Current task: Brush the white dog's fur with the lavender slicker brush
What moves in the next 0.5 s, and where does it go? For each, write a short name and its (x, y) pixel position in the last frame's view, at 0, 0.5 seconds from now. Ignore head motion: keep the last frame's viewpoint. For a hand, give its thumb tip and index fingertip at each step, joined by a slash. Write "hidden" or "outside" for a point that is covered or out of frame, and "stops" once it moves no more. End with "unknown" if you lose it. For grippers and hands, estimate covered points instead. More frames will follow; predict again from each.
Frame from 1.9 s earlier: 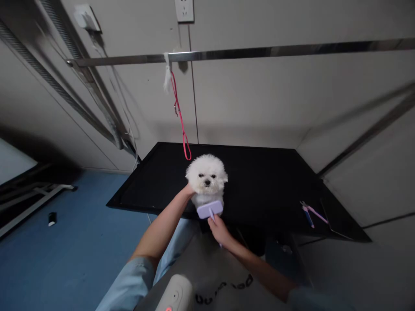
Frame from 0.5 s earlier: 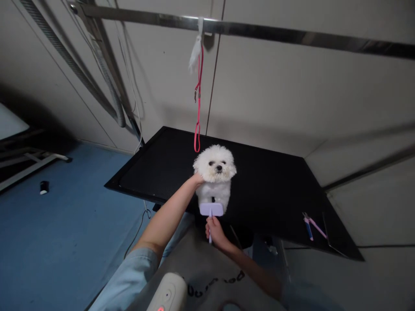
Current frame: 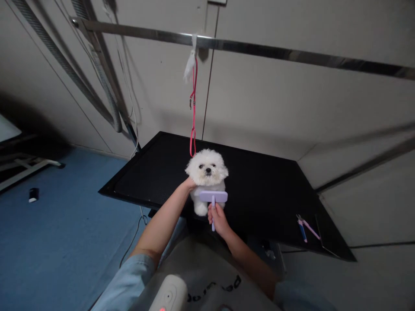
lavender slicker brush: (213, 200) (213, 217)

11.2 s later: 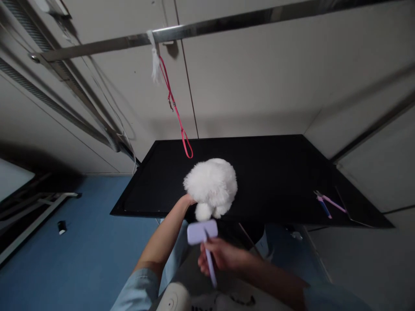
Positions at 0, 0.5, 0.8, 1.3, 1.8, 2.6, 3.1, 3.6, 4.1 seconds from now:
lavender slicker brush: (205, 236) (206, 229) (208, 226) (227, 239) (240, 247) (218, 273) (239, 205) (235, 209) (230, 208)
right hand: (201, 237)/(201, 242) (202, 230)/(203, 237) (204, 235)/(203, 239) (227, 250)/(227, 246) (233, 240)/(234, 241) (214, 251)/(217, 253) (227, 215)/(229, 210) (224, 220)/(226, 214) (220, 218)/(221, 213)

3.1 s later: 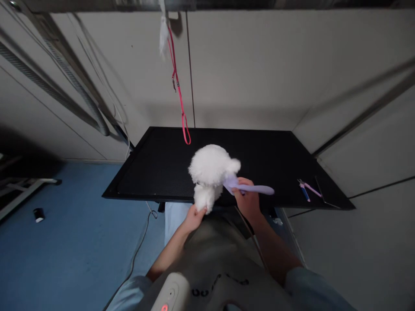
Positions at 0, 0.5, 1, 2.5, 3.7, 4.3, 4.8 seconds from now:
lavender slicker brush: (237, 185) (233, 189) (229, 188) (224, 190) (221, 196) (213, 201) (211, 209)
left hand: (209, 207)/(208, 208) (206, 207)/(206, 211) (203, 205)/(202, 213) (200, 207)/(201, 216) (201, 208)/(202, 215) (200, 207)/(200, 216) (203, 208)/(204, 214)
right hand: (226, 194)/(228, 189) (223, 198)/(225, 193) (220, 197)/(220, 192) (212, 197)/(212, 194) (212, 202)/(212, 200) (212, 201)/(212, 198) (214, 205)/(213, 200)

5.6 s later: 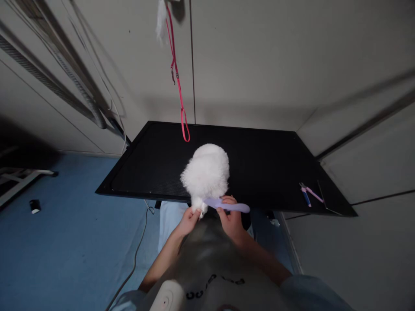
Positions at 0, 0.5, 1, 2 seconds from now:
lavender slicker brush: (221, 205) (212, 207) (214, 203) (227, 183)
small fluffy white dog: (206, 175) (205, 174) (206, 175) (207, 162)
left hand: (201, 208)/(200, 217) (199, 209)/(198, 218) (201, 209)/(197, 215) (213, 193)/(215, 198)
right hand: (221, 206)/(223, 202) (215, 203)/(216, 197) (214, 200)/(214, 191) (225, 182)/(226, 178)

